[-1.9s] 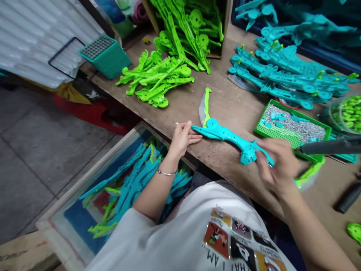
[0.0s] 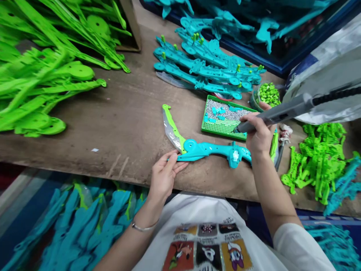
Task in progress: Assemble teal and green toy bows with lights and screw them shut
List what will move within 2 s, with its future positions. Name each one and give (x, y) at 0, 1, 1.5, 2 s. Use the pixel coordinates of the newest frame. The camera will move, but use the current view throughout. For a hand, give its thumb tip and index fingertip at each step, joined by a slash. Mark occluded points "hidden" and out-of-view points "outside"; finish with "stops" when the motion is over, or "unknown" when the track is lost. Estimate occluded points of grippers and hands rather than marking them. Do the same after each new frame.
teal and green toy bow: (234, 154) (231, 153) (228, 161) (224, 159)
gray electric screwdriver: (276, 114) (265, 116) (218, 136) (177, 153)
right hand: (249, 112)/(255, 105) (239, 110)/(246, 108) unknown

